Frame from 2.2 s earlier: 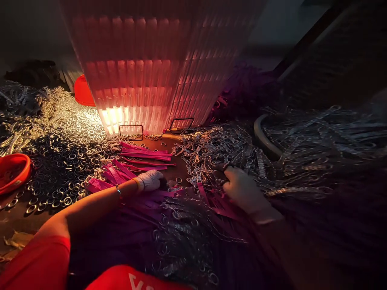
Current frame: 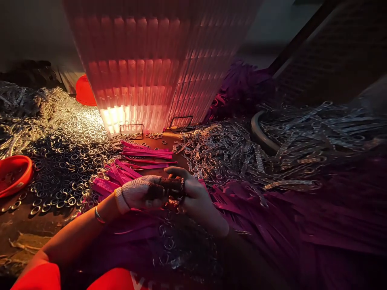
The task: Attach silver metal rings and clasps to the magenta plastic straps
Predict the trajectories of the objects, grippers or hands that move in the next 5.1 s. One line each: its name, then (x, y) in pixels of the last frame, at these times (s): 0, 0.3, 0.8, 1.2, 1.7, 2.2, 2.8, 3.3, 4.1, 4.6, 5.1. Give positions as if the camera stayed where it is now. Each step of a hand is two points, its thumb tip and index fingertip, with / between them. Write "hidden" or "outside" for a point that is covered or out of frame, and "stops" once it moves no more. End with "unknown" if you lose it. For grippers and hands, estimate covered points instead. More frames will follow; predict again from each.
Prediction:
magenta plastic strap: (158, 201) (160, 199) (166, 194) (162, 186) (162, 186) (162, 186) (155, 192) (156, 194) (157, 197) (155, 201) (146, 190)
left hand: (169, 183)/(170, 189) (167, 187)/(162, 191) (167, 188)/(162, 193) (154, 164)/(156, 160) (158, 155)/(161, 152) (158, 171)/(154, 175) (159, 183)/(154, 189) (158, 188)/(156, 194) (156, 189)/(159, 194) (154, 192)/(157, 197) unknown
right hand: (168, 193)/(160, 183) (175, 186)/(165, 175) (182, 204)/(182, 202) (188, 169)/(185, 170) (170, 164)/(167, 167) (174, 185)/(166, 184) (169, 188)/(165, 189) (170, 192)/(166, 187) (170, 192)/(166, 189) (165, 195)/(165, 195) (179, 202)/(176, 197)

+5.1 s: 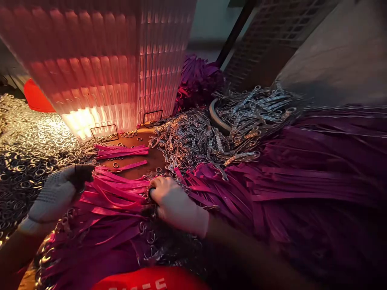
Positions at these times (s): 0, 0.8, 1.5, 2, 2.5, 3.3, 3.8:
magenta plastic strap: hidden (131, 196) (128, 208) (128, 187) (128, 187) (128, 185) (134, 184)
silver strap with metal clasp: hidden (219, 155) (141, 202) (154, 191) hidden hidden hidden
right hand: (156, 197)/(154, 193) (221, 159)/(221, 162) (143, 201)/(135, 201) (156, 181)/(154, 186) (155, 174)/(143, 170) (140, 180)/(132, 177) (140, 182)/(134, 173)

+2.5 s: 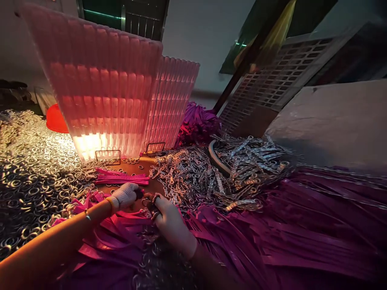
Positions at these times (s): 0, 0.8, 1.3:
right hand: (156, 211)/(144, 204) (138, 214)/(131, 209) (139, 218)/(133, 205)

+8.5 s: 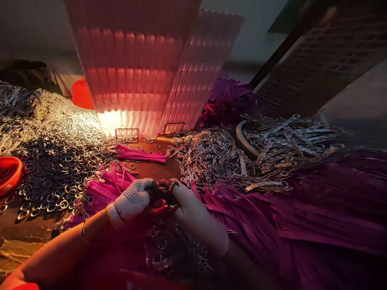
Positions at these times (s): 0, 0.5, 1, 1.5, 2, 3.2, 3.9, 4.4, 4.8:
magenta plastic strap: (157, 203) (152, 185) (152, 185) (152, 185) (152, 189) (145, 179) hidden hidden hidden
silver strap with metal clasp: hidden hidden hidden hidden hidden hidden (201, 170) (155, 176) (154, 179)
left hand: (165, 193)/(159, 200) (161, 166)/(165, 168) (165, 155)/(165, 157) (160, 157)/(157, 162) (151, 180)/(149, 186) unknown
right hand: (171, 200)/(162, 194) (175, 181)/(172, 182) unknown

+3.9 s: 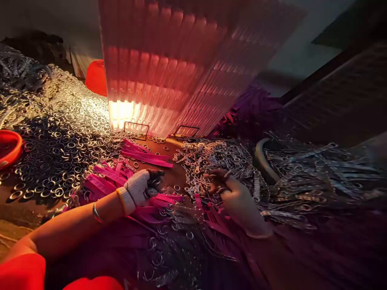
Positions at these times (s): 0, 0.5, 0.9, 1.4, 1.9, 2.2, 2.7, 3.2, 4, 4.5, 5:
magenta plastic strap: (160, 199) (160, 201) (154, 200) (156, 205) (154, 210) (155, 212) (151, 195) (150, 184) (148, 187) (148, 187) (143, 185)
silver strap with metal clasp: (212, 182) (162, 181) (160, 184) (162, 197) (172, 202) (179, 206) (177, 188) hidden hidden hidden hidden
silver metal ring: hidden hidden hidden hidden hidden hidden hidden (169, 157) (157, 170) (154, 176) (155, 172)
left hand: (160, 175)/(161, 174) (155, 175)/(158, 181) (153, 177)/(150, 186) (159, 191)/(143, 193) (169, 195)/(166, 196) (180, 195)/(171, 196) (185, 173)/(182, 174) (173, 159)/(172, 158) (162, 168)/(153, 176) (153, 175)/(151, 181) (148, 167)/(150, 172)
right hand: (217, 187)/(205, 174) (156, 180)/(152, 170) (156, 174)/(155, 168) (163, 198)/(163, 196) (168, 200)/(179, 208) (179, 208)/(187, 208) (181, 183)/(176, 184) (185, 184)/(176, 176) (167, 179)/(159, 178) (163, 183)/(160, 179) (161, 182)/(161, 178)

